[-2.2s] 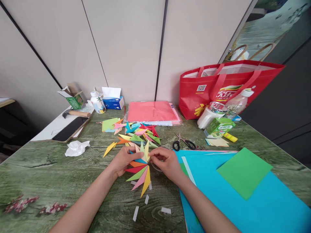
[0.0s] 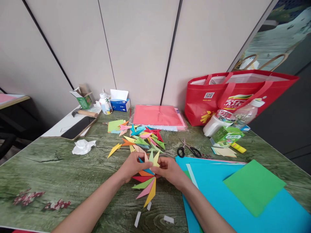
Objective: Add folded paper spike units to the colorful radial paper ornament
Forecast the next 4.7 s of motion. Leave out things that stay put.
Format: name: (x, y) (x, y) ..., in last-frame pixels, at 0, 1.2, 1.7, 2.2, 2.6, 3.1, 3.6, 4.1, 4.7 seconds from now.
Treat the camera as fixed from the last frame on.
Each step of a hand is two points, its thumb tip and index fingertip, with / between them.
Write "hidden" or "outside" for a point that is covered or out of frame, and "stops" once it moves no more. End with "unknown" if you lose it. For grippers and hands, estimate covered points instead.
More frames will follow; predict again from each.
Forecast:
colorful radial paper ornament: (147, 176) (144, 166) (143, 166) (140, 170) (131, 181) (131, 183) (140, 172) (139, 171) (135, 171)
light blue paper spike: hidden hidden hidden hidden hidden (122, 134) (151, 126) (154, 124) (163, 144)
left hand: (154, 164)/(147, 167) (143, 146)/(141, 154) (139, 142)/(141, 152) (140, 146)/(140, 157) (139, 153)/(137, 163) (140, 157)/(139, 165) (142, 149)/(143, 156) (142, 150)/(143, 155) (139, 150)/(141, 154)

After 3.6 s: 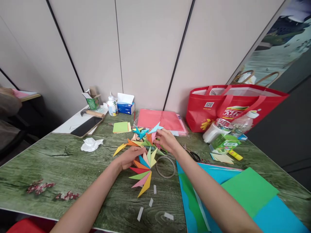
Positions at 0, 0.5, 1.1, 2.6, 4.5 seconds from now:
colorful radial paper ornament: (144, 170) (144, 169) (140, 169) (133, 154) (127, 150)
light blue paper spike: (155, 129) (158, 127) (166, 146) (151, 178) (151, 178)
left hand: (147, 149)/(147, 156) (147, 150)/(147, 155) (144, 150)/(145, 154) (133, 140)/(133, 142) (129, 136)/(129, 138)
right hand: (156, 130)/(157, 134) (162, 126)/(161, 129) (167, 151)/(166, 146) (150, 130)/(148, 123) unknown

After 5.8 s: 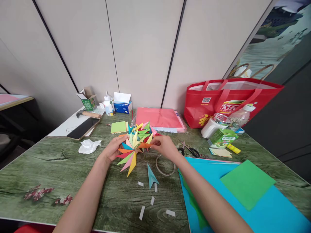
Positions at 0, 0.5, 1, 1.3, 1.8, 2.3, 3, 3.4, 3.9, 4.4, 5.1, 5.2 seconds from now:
colorful radial paper ornament: (130, 153) (127, 164) (132, 171) (132, 172) (130, 174) stops
orange paper spike: (145, 146) (155, 141) (155, 141) (155, 141) (155, 141) hidden hidden hidden hidden hidden hidden hidden
thin roll of tape: (166, 164) (166, 164) (166, 164) (167, 167) (168, 168) (164, 163) (167, 154) (175, 162) (185, 175) (167, 158) (166, 157) (169, 159)
black-handled scissors: (187, 150) (187, 150) (187, 150) (187, 150) (187, 150) (183, 151) (187, 141) (181, 149) (178, 156) (180, 156) (180, 182) (181, 183)
left hand: (130, 137)/(132, 138) (134, 146)/(133, 151) (142, 153)/(136, 161) (141, 151)/(134, 159) (152, 165)/(157, 161) (159, 164)/(158, 163) (160, 160)/(164, 159) (166, 170)/(170, 165) (170, 172)/(175, 169) (159, 160)/(162, 165) (158, 162)/(162, 170) (161, 166)/(163, 172)
right hand: (151, 146)/(149, 146) (158, 148)/(154, 147) (194, 163)/(190, 160) (174, 174)/(170, 171) (169, 172)/(166, 173) (185, 151)/(185, 147) (187, 144)/(188, 137) (176, 153)/(175, 144) (173, 157)/(171, 151) (175, 160)/(173, 147) (195, 198)/(169, 188) (195, 200)/(169, 191)

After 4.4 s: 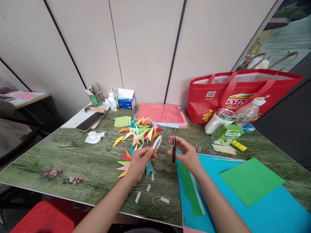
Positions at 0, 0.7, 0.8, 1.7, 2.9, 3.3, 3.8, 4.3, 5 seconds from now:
thin roll of tape: (157, 145) (154, 143) (155, 145) (159, 148) (158, 145) (154, 142) (155, 148) (159, 153) (160, 153)
black-handled scissors: (174, 148) (171, 169) (171, 171) (171, 170) (179, 166) (179, 167) (175, 177) (174, 175) (172, 173)
short white tape piece: hidden hidden hidden (158, 162) (170, 159) (169, 160) (161, 170) (159, 168) (159, 168)
left hand: (154, 150)/(157, 155) (152, 151)/(156, 159) (154, 154)/(158, 161) (162, 161)/(158, 167) (156, 159)/(160, 159) (155, 152)/(160, 150) (156, 157)/(154, 166) (164, 164)/(154, 169) (163, 162)/(154, 170)
right hand: (170, 150)/(170, 139) (183, 183)/(162, 176) (182, 185)/(162, 178) (173, 180)/(165, 177) (189, 190)/(171, 171) (198, 186)/(168, 174) (192, 195)/(163, 186) (186, 194)/(164, 185) (174, 187)/(168, 183)

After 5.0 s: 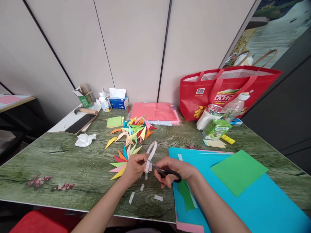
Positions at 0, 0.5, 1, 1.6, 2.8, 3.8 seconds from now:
light blue paper spike: (143, 170) (143, 170) (143, 170) (143, 170) (143, 170) (141, 163)
thin roll of tape: (151, 153) (151, 149) (144, 146) (154, 146) (156, 139) (155, 141)
black-handled scissors: (162, 172) (164, 174) (161, 170) (174, 140) (181, 142) (181, 142)
short white tape piece: (151, 168) (152, 167) (150, 163) (158, 154) hidden hidden
short white tape piece: (147, 168) (144, 177) (151, 174) (159, 170) hidden (124, 130)
left hand: (155, 162)/(146, 170) (155, 171)/(149, 168) (153, 163)/(149, 163) (160, 168)/(157, 160) (168, 157)/(163, 140) (127, 136)/(129, 134)
right hand: (165, 186)/(160, 182) (178, 197)/(159, 182) (164, 189)/(153, 173) (173, 146)/(177, 137) (164, 146)/(162, 138) (144, 172)/(143, 146)

